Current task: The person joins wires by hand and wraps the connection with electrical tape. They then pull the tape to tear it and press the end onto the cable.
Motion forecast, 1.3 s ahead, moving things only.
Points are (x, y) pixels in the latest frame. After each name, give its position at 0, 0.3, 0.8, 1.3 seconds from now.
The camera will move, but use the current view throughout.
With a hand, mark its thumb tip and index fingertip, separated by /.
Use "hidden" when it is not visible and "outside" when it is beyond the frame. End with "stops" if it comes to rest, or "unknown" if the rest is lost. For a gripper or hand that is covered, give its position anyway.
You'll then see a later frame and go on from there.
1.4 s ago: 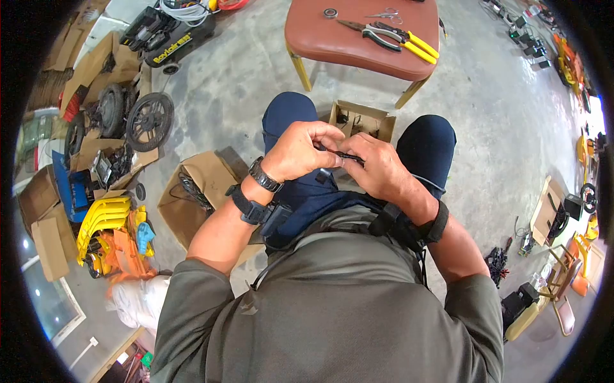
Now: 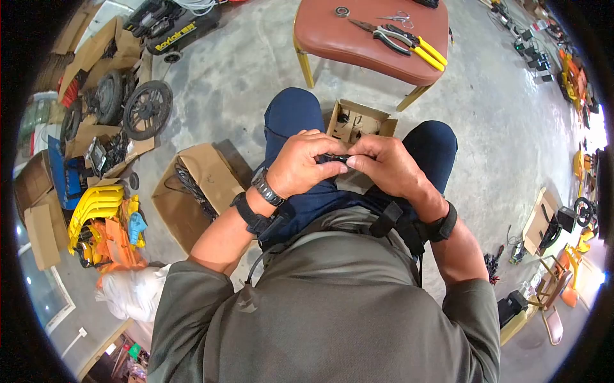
right hand: (352, 163)/(353, 160) (351, 163)/(355, 162) (349, 169)/(355, 166) (336, 143)/(329, 128)

